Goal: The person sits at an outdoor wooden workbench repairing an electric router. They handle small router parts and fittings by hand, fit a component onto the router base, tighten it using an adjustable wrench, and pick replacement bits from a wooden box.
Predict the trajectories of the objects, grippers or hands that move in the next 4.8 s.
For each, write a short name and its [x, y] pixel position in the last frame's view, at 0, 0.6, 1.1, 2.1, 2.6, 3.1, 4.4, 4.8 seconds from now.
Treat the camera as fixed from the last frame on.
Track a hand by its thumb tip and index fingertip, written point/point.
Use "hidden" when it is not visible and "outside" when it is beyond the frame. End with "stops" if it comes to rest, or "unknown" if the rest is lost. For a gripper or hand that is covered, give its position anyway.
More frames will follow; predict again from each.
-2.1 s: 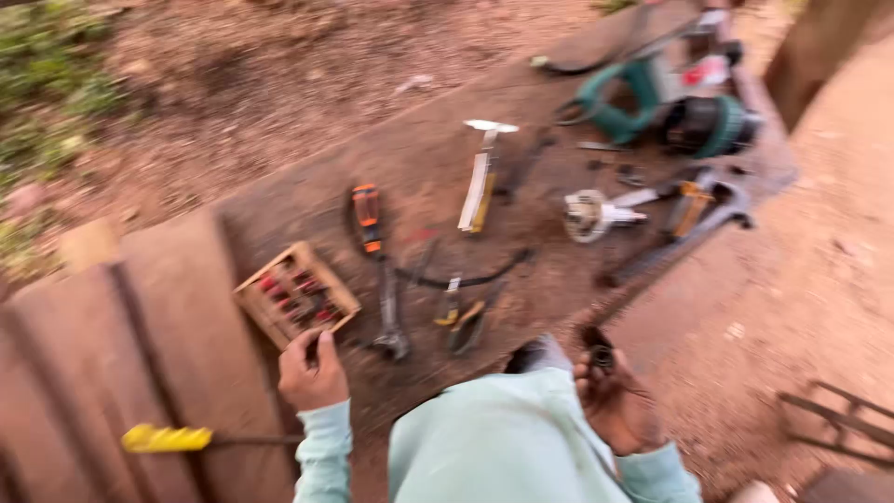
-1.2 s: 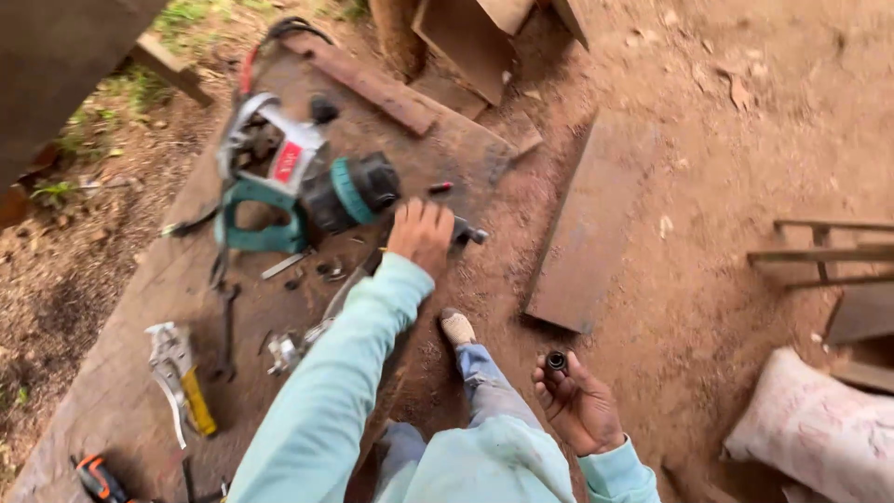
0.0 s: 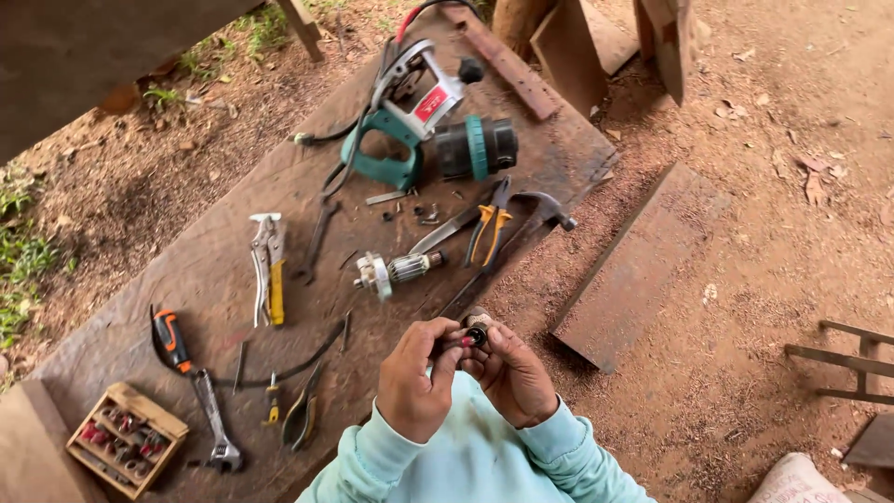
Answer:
black metal collet nut: [476, 335] [462, 336] [443, 350] [436, 357] [430, 351] [430, 338] [444, 322] [434, 342]
red router bit with metal shank: [458, 342] [443, 345] [425, 355] hidden hidden [421, 348] [414, 348] [423, 348]
left hand: [459, 348]/[453, 325] [449, 352]/[442, 335] [434, 368]/[431, 344] [421, 366]/[420, 352] [414, 365]/[416, 350] [415, 361]/[412, 349] [418, 355]/[407, 345] [428, 363]/[411, 353]
right hand: [498, 330]/[475, 323] [476, 339]/[470, 329] [452, 361]/[448, 337] [434, 376]/[438, 346] [435, 364]/[430, 338] [445, 338]/[427, 324] [453, 325]/[438, 313] [440, 343]/[421, 340]

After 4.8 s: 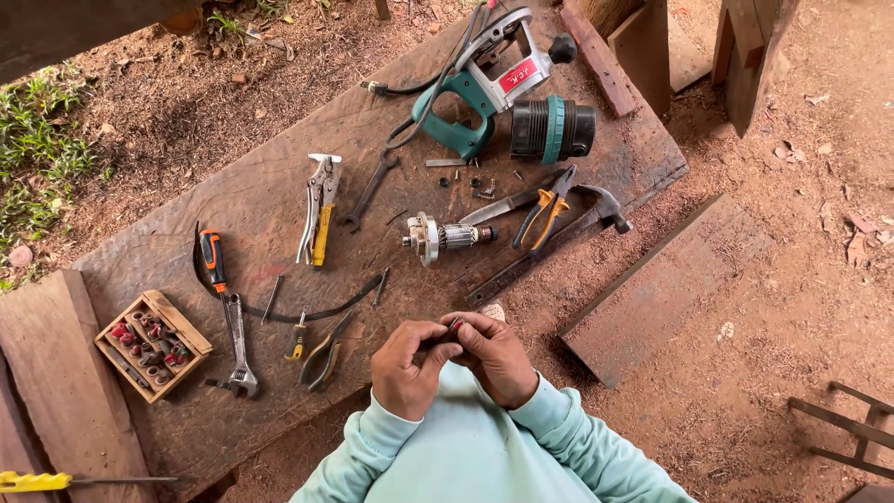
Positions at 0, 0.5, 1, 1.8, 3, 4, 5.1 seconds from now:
black metal collet nut: [460, 326] [461, 330] [462, 335] [476, 332] [464, 328] hidden [430, 338]
red router bit with metal shank: [450, 328] [461, 336] [466, 324] [491, 312] [495, 313] [480, 311] [469, 321]
left hand: [456, 344]/[441, 330] [470, 357]/[459, 323] [468, 355]/[456, 322] [467, 339]/[473, 314] [475, 343]/[461, 321] [464, 333]/[457, 321] [447, 331]/[451, 325]
right hand: [466, 327]/[447, 320] [468, 341]/[447, 338] [470, 331]/[451, 336] [505, 313]/[483, 317] [507, 306]/[482, 310] [496, 308]/[469, 307] [471, 335]/[455, 324]

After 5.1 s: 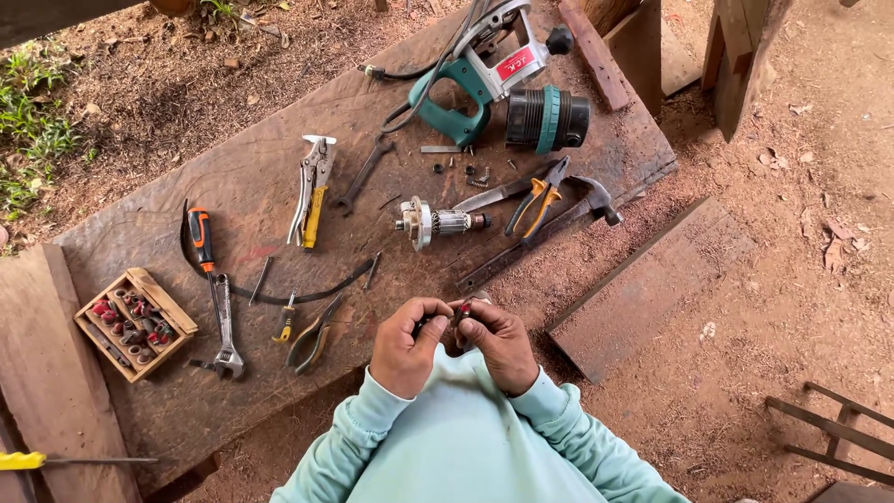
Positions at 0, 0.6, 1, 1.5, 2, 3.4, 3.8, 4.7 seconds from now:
black metal collet nut: [423, 324] [426, 322] [429, 329] [436, 334] [442, 339] hidden hidden [446, 323]
red router bit with metal shank: [462, 309] [456, 318] [463, 320] [465, 323] [465, 319] [489, 308] [476, 315] [478, 319]
left hand: [441, 318]/[445, 312] [446, 319]/[443, 312] [450, 325]/[448, 321] [447, 324]/[445, 328] [436, 314]/[440, 324] [447, 304]/[446, 303] [463, 319]/[459, 315] [467, 323]/[463, 320]
right hand: [464, 323]/[448, 312] [465, 333]/[451, 328] [462, 335]/[453, 317] [461, 338]/[454, 321] [462, 335]/[455, 317] [490, 320]/[485, 304] [477, 325]/[471, 309] [479, 328]/[470, 315]

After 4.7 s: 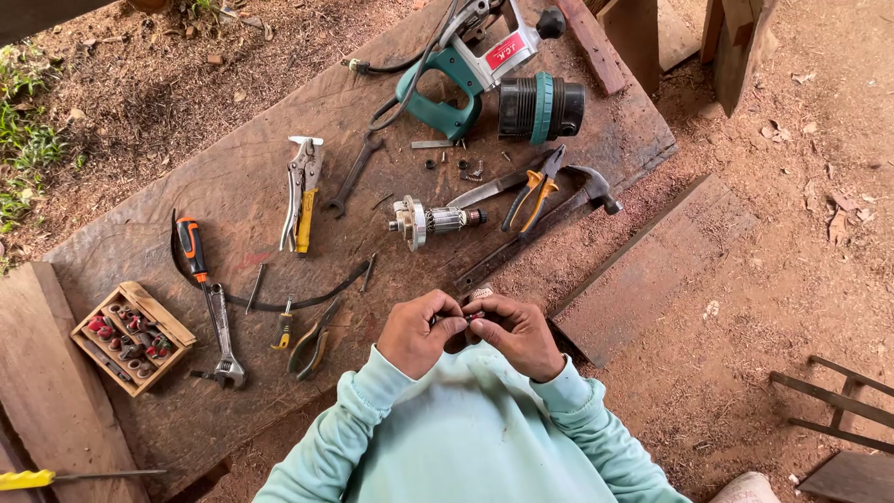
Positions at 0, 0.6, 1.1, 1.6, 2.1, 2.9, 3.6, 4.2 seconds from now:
black metal collet nut: [440, 323] [436, 319] [447, 322] [444, 321] [441, 325] [443, 323] [444, 322] [427, 308]
left hand: [462, 322]/[457, 320] [444, 328]/[435, 294] [449, 332]/[448, 298] [455, 331]/[449, 305] [457, 334]/[447, 314] [450, 332]/[449, 309] [458, 331]/[449, 309] [438, 319]/[430, 297]

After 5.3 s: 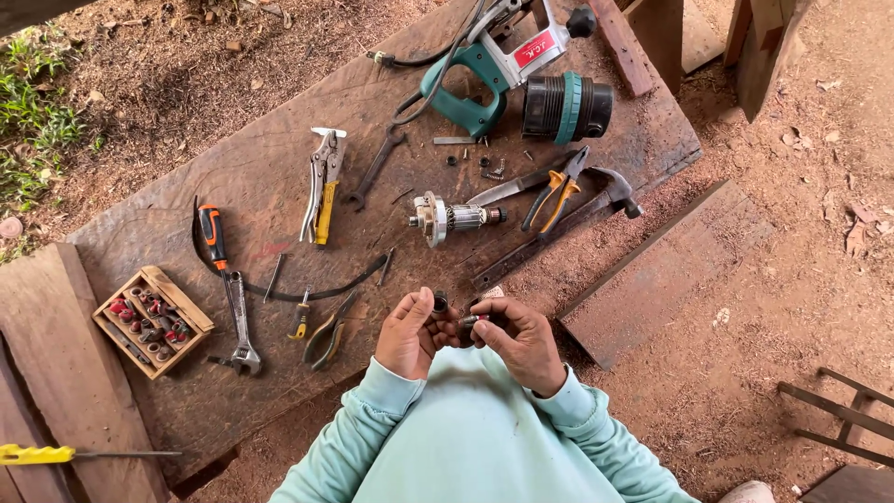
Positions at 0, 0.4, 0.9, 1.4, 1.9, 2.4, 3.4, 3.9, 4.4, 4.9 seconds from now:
black metal collet nut: [439, 300] [439, 301] [441, 302] [425, 298] [410, 294] stops
red router bit with metal shank: [474, 320] [471, 324] [472, 325] [469, 327] [464, 325] [447, 335] [443, 336] [441, 345] stops
left hand: [420, 293]/[434, 304] [418, 290]/[439, 307] [421, 292]/[436, 303] [421, 286]/[405, 285] [461, 346]/[450, 319] [445, 343]/[438, 328] [443, 346]/[437, 331] [435, 356]/[430, 343] stops
right hand: [481, 326]/[475, 312] [477, 332]/[473, 316] [477, 333]/[473, 317] [475, 335]/[471, 321] [471, 331]/[465, 317] [460, 340]/[453, 324] [458, 338]/[453, 328] [450, 351]/[445, 341] stops

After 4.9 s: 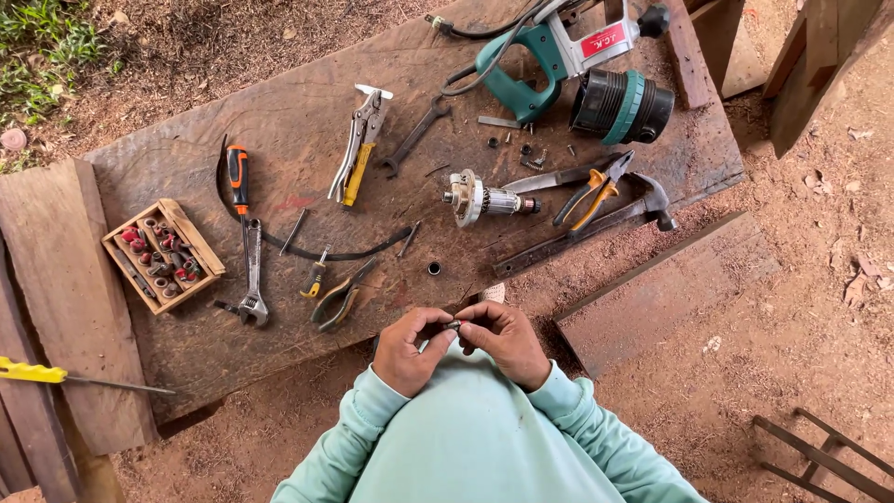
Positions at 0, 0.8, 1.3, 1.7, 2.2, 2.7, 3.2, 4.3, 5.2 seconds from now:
black metal collet nut: [433, 268] [433, 274] [444, 313] [453, 324] stops
red router bit with metal shank: [453, 324] [412, 322] [389, 321] [400, 317] [415, 321] [419, 321] stops
left hand: [450, 336]/[446, 320] [411, 332]/[406, 320] [386, 332]/[383, 318] [396, 326]/[392, 311] [408, 330]/[404, 314] [408, 333]/[404, 316] [412, 335]/[407, 318] stops
right hand: [465, 329]/[459, 321] [431, 292]/[433, 260] [438, 331]/[439, 305] [442, 343]/[441, 316] stops

